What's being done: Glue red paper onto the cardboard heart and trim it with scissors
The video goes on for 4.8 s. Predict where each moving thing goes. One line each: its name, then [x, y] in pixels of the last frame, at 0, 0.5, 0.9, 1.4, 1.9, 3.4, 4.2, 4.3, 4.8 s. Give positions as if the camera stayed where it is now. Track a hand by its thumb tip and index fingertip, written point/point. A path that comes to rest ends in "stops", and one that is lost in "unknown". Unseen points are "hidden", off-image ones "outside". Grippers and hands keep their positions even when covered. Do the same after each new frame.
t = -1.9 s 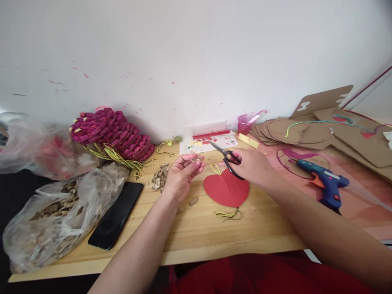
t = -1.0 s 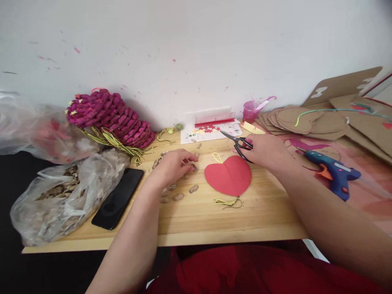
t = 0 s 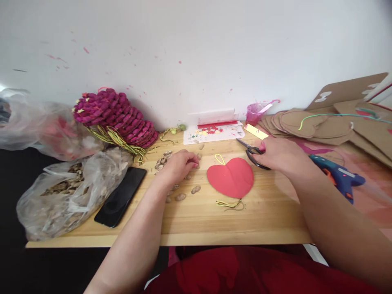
left hand: [194, 164]/[197, 166] [191, 163]/[195, 164] [192, 164]/[196, 166] [193, 164]/[199, 168] [195, 163]/[198, 160] [171, 153]/[175, 148] [179, 150]/[185, 149] [178, 148]/[184, 148] [180, 152]/[183, 150]
right hand: [252, 154]/[261, 156] [250, 149]/[253, 147] [225, 166]/[231, 160] [230, 155]/[228, 156] [227, 165]/[230, 162] [223, 162]/[226, 164] stops

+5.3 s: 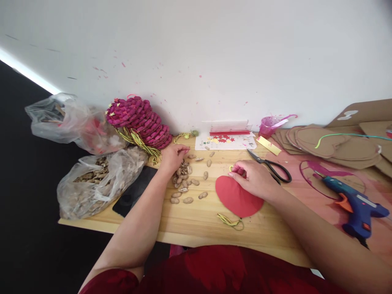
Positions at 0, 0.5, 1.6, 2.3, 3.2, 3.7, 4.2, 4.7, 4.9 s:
left hand: [187, 151]/[190, 151] [191, 154]/[195, 154] [193, 158]/[193, 160] [195, 170]/[194, 169] [200, 167]/[200, 166] [199, 166]/[202, 168] [196, 162]/[197, 165] [194, 176]/[198, 174] [195, 171]/[199, 172]

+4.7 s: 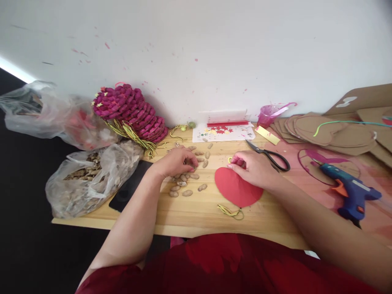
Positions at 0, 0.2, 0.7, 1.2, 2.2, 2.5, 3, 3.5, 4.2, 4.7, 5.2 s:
left hand: [193, 169]/[196, 167] [194, 164]/[198, 164] [195, 158]/[194, 160] [186, 165]/[187, 163] [176, 147]/[177, 148] [184, 156]/[189, 154] [184, 151]/[187, 150] [182, 161]/[185, 158] [191, 153]/[190, 153] [187, 154]/[189, 155] [188, 160]/[190, 160]

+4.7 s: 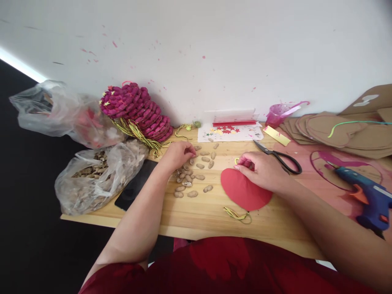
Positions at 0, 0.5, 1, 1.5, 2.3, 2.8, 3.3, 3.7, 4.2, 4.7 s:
left hand: [193, 155]/[194, 155] [193, 160]/[195, 160] [194, 158]/[194, 159] [182, 166]/[191, 167] [187, 167]/[190, 165] [187, 163]/[189, 163] [179, 157]/[182, 157] [184, 161]/[188, 163] stops

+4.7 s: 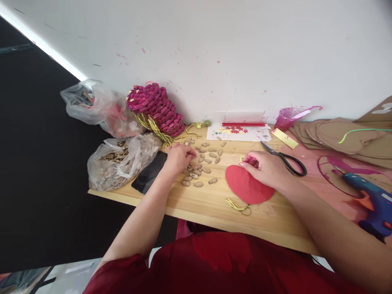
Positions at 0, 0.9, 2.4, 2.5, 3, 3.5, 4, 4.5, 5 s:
left hand: [191, 155]/[194, 156] [188, 158]/[192, 156] [195, 155]/[198, 155] [194, 156]/[198, 155] [190, 165]/[194, 162] [193, 162]/[196, 160] [190, 172]/[195, 168] [185, 164]/[188, 163] [185, 171]/[189, 169]

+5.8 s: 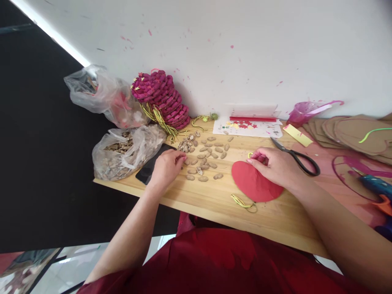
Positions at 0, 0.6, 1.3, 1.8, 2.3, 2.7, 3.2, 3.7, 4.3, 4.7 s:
left hand: [184, 157]/[186, 157] [181, 169]/[185, 166] [184, 165]/[184, 165] [189, 166]/[190, 165] [197, 168]/[198, 167] [192, 165]/[195, 164] [202, 166]/[204, 166] [201, 169]/[201, 168] [200, 166]/[202, 166] [201, 165]/[203, 167]

